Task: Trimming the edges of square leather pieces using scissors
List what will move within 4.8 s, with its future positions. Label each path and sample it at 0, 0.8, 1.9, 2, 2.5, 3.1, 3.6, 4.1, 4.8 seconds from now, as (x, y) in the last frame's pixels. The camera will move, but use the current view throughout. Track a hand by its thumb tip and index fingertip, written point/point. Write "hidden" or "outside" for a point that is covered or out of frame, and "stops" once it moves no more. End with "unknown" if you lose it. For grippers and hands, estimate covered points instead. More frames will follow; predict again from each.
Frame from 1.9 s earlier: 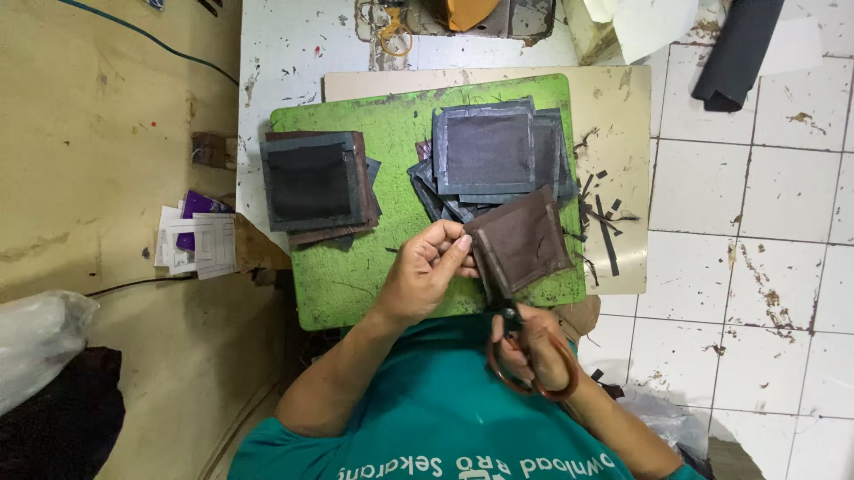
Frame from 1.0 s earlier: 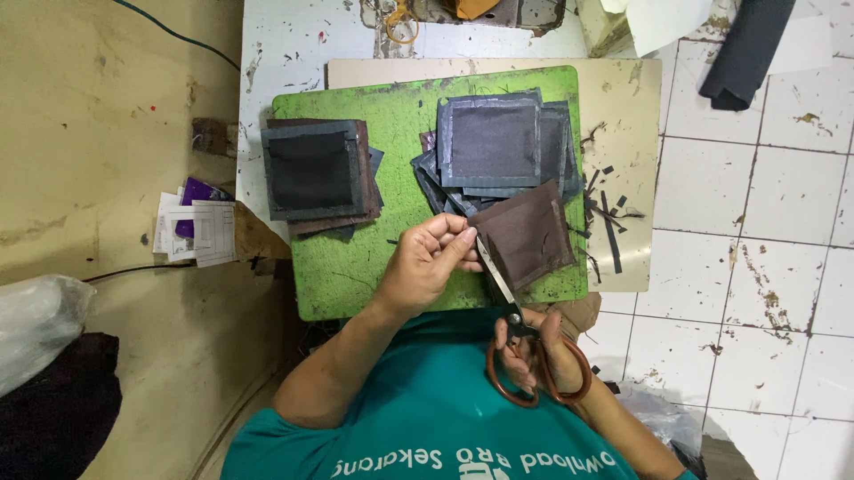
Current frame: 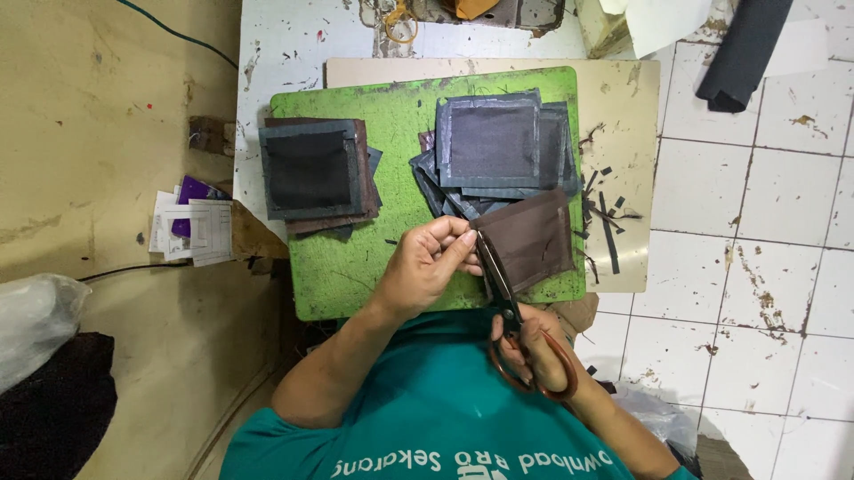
scissors with red-brown handles: (511, 316) (513, 318) (506, 316) (508, 316) (550, 306) (558, 308) (559, 312) (558, 317) (573, 341)
brown leather square: (523, 241) (523, 241) (525, 243) (526, 243) (521, 242) (519, 239) (508, 241) (392, 204) (334, 184)
left hand: (475, 239)/(484, 245) (473, 236)/(481, 237) (473, 238)/(481, 240) (474, 239)/(484, 239) (456, 231)/(473, 227) (465, 242)/(462, 221) (469, 242)/(456, 216) (347, 220)/(330, 187) (574, 209)/(579, 206)
right hand: (529, 322)/(489, 336) (548, 317)/(494, 347) (542, 312)/(488, 342) (539, 312)/(487, 341) (596, 300)/(524, 320) (601, 298)/(533, 320) (587, 312)/(534, 332) (587, 321)/(532, 337) (614, 350)/(540, 353)

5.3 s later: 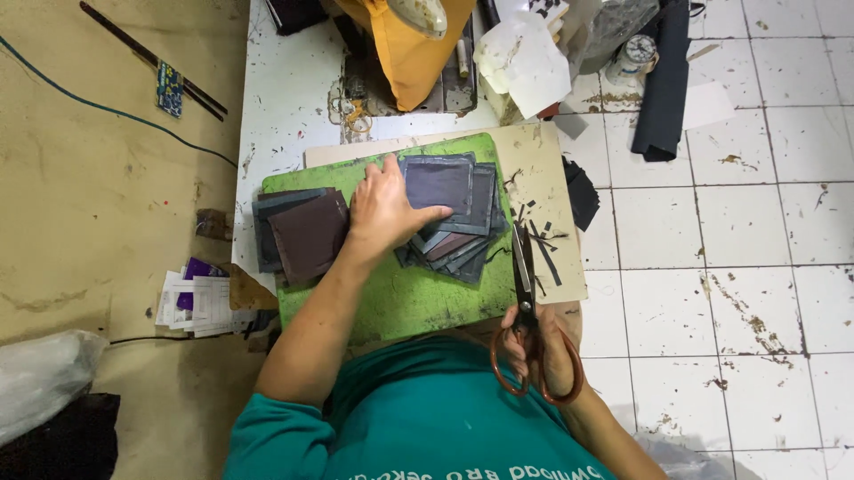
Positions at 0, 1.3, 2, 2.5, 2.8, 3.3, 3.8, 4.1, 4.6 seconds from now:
scissors with red-brown handles: (527, 309) (466, 256) (440, 276) (438, 277) (456, 258) (475, 282) (460, 334) (454, 328) (449, 319)
dark leather square with grey border: (438, 184) (434, 237) (437, 233) (440, 234) (440, 238) (436, 232) (438, 228) stops
left hand: (451, 211)/(389, 157) (420, 276)/(424, 274) (423, 284)/(427, 277) (426, 277)/(431, 275) (423, 277)/(428, 277) (417, 266)/(424, 267) (419, 267)/(417, 276) (419, 266)/(420, 278) (417, 265)/(427, 270)
right hand: (547, 308)/(503, 326) (436, 265)/(449, 245) (420, 277)/(424, 266) (428, 276)/(428, 267) (438, 269)/(439, 259) (452, 296)/(451, 299) (482, 321)/(446, 359) (471, 317)/(439, 349) (464, 310)/(434, 338)

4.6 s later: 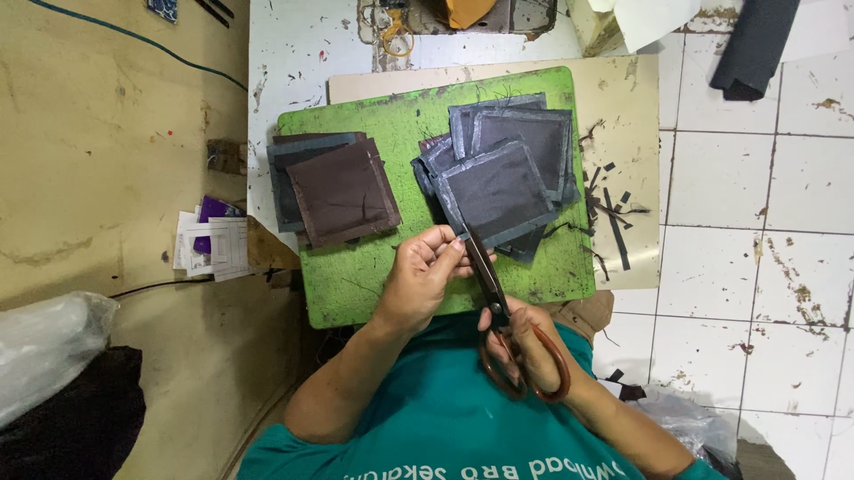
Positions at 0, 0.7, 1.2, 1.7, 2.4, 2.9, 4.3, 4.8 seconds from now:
scissors with red-brown handles: (499, 312) (501, 312) (505, 314) (589, 289) (644, 219) (591, 225) (488, 248) (488, 255)
dark leather square with grey border: (496, 193) (499, 193) (496, 193) (496, 193) (506, 187) (490, 216) (499, 209) (500, 212)
left hand: (463, 240)/(475, 248) (463, 237)/(466, 237) (465, 240)/(469, 240) (532, 300)/(535, 308) (507, 213)/(498, 125) (505, 244)/(477, 204) (461, 254)/(466, 238) (460, 253)/(467, 242)
right hand: (520, 308)/(478, 328) (527, 302)/(479, 330) (523, 308)/(485, 332) (521, 298)/(535, 280) (616, 222)/(623, 209) (537, 244)/(555, 221) (462, 247)/(473, 236) (461, 252)/(474, 242)

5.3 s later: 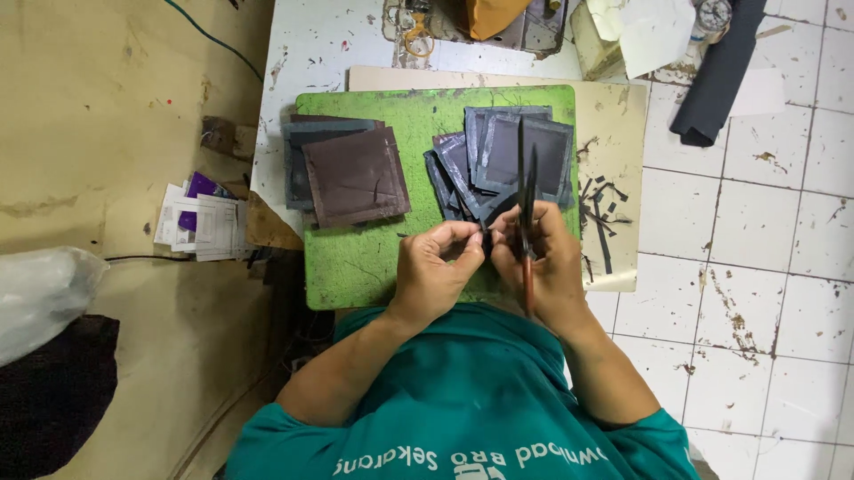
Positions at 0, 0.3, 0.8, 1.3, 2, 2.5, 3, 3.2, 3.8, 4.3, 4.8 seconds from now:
scissors with red-brown handles: (526, 224) (523, 226) (550, 209) (529, 246) (601, 309) (597, 347) (610, 357) (585, 357) (562, 352) (575, 352) (577, 351)
dark leather square with grey border: (504, 213) (505, 213) (506, 224) (514, 214) (540, 239) (546, 248) (534, 225) stops
left hand: (478, 238)/(485, 232) (480, 230)/(490, 235) (484, 231)/(491, 231) (489, 234)/(494, 229) (500, 278)/(505, 244) (527, 288)/(529, 288) (536, 274)/(538, 276) (526, 278)/(530, 275) (523, 276)/(525, 274) (527, 275)/(529, 274) (531, 272)/(556, 273)
right hand: (493, 237)/(502, 221) (497, 237)/(505, 221) (509, 231)/(521, 210) (510, 240)/(515, 233) (591, 326)/(571, 312) (626, 351)/(567, 353) (644, 371)/(579, 364) (623, 364)/(556, 366) (603, 337)/(542, 365) (618, 345)/(554, 366) (619, 345)/(560, 362)

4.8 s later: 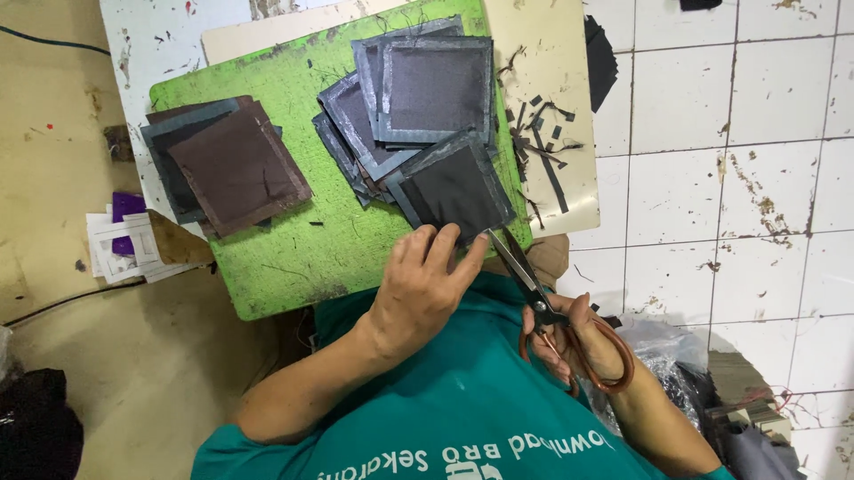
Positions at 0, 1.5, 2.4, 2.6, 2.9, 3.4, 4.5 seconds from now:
scissors with red-brown handles: (540, 308) (561, 296) (505, 213) (493, 273) (454, 263) (449, 253) (445, 255)
dark leather square with grey border: (451, 189) (448, 201) (424, 190) (410, 202) (404, 201) (395, 208) (415, 198)
left hand: (453, 243)/(482, 239) (452, 263)/(466, 262) (415, 252)/(427, 253) (419, 255)/(431, 256) (409, 268)/(413, 282) (406, 271)/(417, 292) (395, 262)/(411, 279)
right hand: (584, 295)/(525, 321) (589, 304)/(535, 306) (458, 227)/(485, 208) (435, 259)/(449, 247) (448, 271)/(435, 254) (431, 266)/(425, 239) (454, 270)/(427, 247)

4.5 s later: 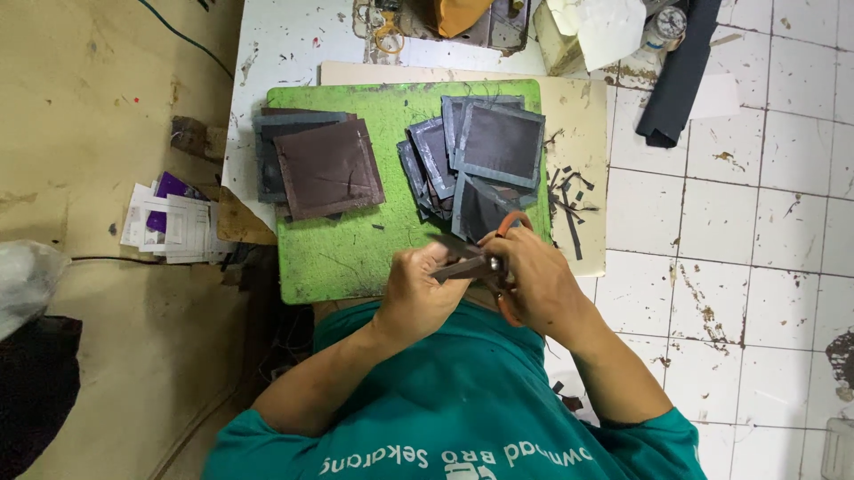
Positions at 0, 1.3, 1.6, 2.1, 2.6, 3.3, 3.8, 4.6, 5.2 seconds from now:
scissors with red-brown handles: (492, 265) (508, 254) (497, 252) (490, 249) (490, 251) (494, 250) (492, 251) (486, 255) (512, 246)
left hand: (465, 255)/(474, 273) (467, 256)/(476, 265) (455, 244)/(466, 244) (460, 247)/(469, 249) (462, 252)/(472, 255) (466, 254)/(473, 254) (462, 254)/(470, 257) (457, 255)/(469, 263) (467, 252)/(479, 254)
right hand: (494, 283)/(483, 254) (483, 251)/(492, 235) (475, 252)/(483, 236) (473, 253)/(480, 234) (472, 255)/(477, 236) (473, 250)/(481, 233) (473, 256)/(482, 242) (471, 264)/(478, 243) (481, 246)/(490, 235)

